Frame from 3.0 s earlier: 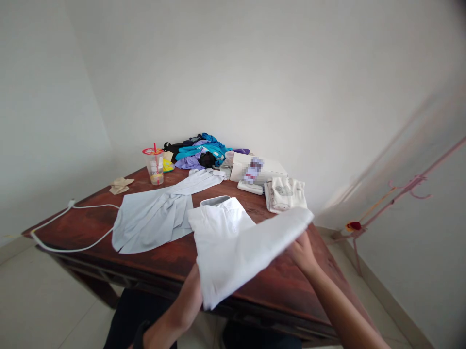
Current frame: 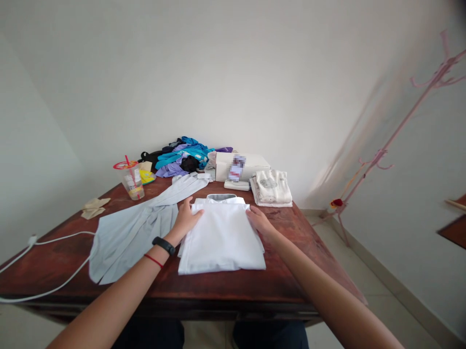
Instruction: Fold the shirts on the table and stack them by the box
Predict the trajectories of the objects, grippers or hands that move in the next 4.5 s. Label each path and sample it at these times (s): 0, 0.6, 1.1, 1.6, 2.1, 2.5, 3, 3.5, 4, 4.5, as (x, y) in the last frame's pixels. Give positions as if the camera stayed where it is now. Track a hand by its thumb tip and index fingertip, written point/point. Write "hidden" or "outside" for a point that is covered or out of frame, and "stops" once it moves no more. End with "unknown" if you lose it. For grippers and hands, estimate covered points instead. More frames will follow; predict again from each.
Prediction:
white collared shirt: (221, 236) (222, 238) (223, 242) (224, 243) (224, 243) (224, 243) (225, 262) (223, 274) (213, 254) (214, 252)
left hand: (201, 210)/(193, 198) (201, 227)/(197, 213) (199, 235)/(198, 224) (224, 234)/(226, 217) (207, 247)/(216, 230) (175, 267)/(199, 250) (179, 292)/(199, 263) (187, 311)/(201, 289) (179, 254)/(184, 248) (192, 251)/(179, 226)

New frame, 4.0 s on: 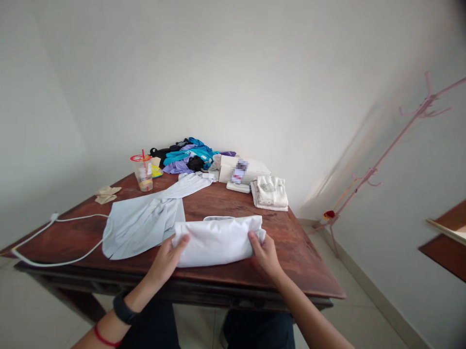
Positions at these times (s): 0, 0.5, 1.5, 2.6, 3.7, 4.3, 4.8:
white collared shirt: (218, 241) (220, 239) (228, 245) stops
left hand: (191, 237)/(192, 235) (200, 237)/(191, 215) (217, 235)/(219, 220) (220, 231)/(219, 216) (216, 231)/(203, 216) stops
right hand: (250, 235)/(252, 247) (250, 231)/(247, 239) (227, 230)/(230, 216) (225, 229)/(225, 215) (238, 233)/(243, 228) (245, 230)/(239, 226) (244, 242)/(238, 238)

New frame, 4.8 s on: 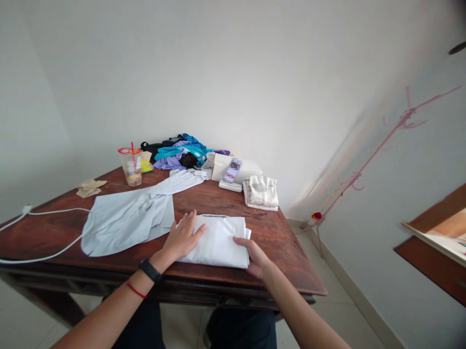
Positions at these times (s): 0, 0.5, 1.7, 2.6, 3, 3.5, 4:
white collared shirt: (216, 240) (251, 218) (261, 185) stops
left hand: (203, 226)/(195, 212) (214, 206)/(214, 200) (218, 213)/(220, 210) (218, 213)/(220, 210) (218, 213)/(220, 209) (215, 214)/(219, 211) (213, 215)/(216, 212)
right hand: (233, 239)/(227, 236) (271, 219)/(268, 215) (275, 189)/(274, 188) (264, 176)/(268, 170) (252, 183)/(255, 178) unknown

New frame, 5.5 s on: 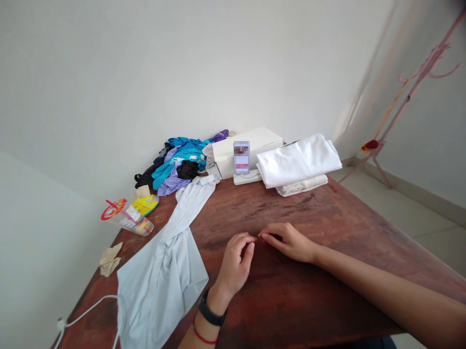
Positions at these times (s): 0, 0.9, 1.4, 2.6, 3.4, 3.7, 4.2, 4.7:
pale blue button-up shirt: (165, 273) (165, 273) (165, 273) (168, 277) outside outside (268, 318) (267, 312)
left hand: (253, 244)/(259, 243) (252, 243)/(258, 244) (249, 243)/(255, 243) (169, 236)/(162, 230) (235, 247)/(234, 232) (274, 256)/(272, 233) (236, 239)/(241, 236) (244, 252)/(247, 244)
right hand: (264, 235)/(262, 242) (275, 224)/(278, 244) (265, 247)/(270, 258) (265, 248)/(273, 259) (269, 233)/(257, 235) (277, 228)/(257, 238) (270, 236)/(260, 230) (269, 241)/(257, 233)

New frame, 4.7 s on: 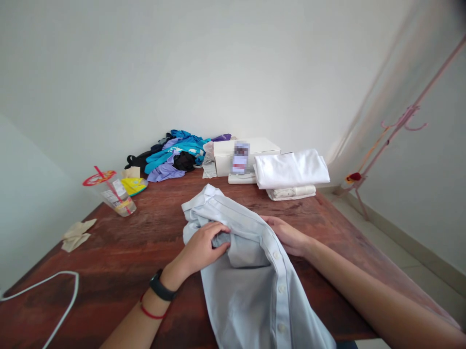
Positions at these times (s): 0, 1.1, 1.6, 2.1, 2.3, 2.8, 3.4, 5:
pale blue button-up shirt: (248, 276) (239, 293) (233, 297) (216, 302) (210, 302) (221, 302) (231, 309) (227, 314)
left hand: (227, 243)/(232, 235) (235, 245)/(245, 238) (227, 237)/(236, 233) (210, 220)/(216, 215) (206, 216)/(218, 217) (209, 223)/(204, 219) (223, 234)/(222, 209) (175, 202)/(177, 195)

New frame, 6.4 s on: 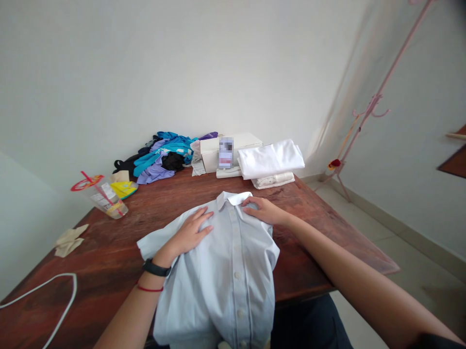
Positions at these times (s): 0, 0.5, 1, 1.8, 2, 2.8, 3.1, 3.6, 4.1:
pale blue button-up shirt: (217, 271) (218, 272) (218, 273) (216, 267) (215, 267) (214, 281) (213, 281) (209, 274) (206, 272)
left hand: (212, 226)/(213, 213) (212, 226)/(213, 214) (212, 227)/(213, 214) (205, 220)/(203, 207) (203, 218)/(198, 204) (209, 220)/(208, 206) (209, 221)/(208, 209) (192, 206)/(191, 202) (182, 201)/(181, 198)
right hand: (244, 209)/(242, 207) (244, 209)/(242, 207) (244, 210)/(242, 207) (248, 201)/(242, 196) (251, 201)/(240, 197) (255, 229)/(249, 242) (249, 223)/(247, 232) (243, 210)/(240, 195) (260, 217)/(261, 213)

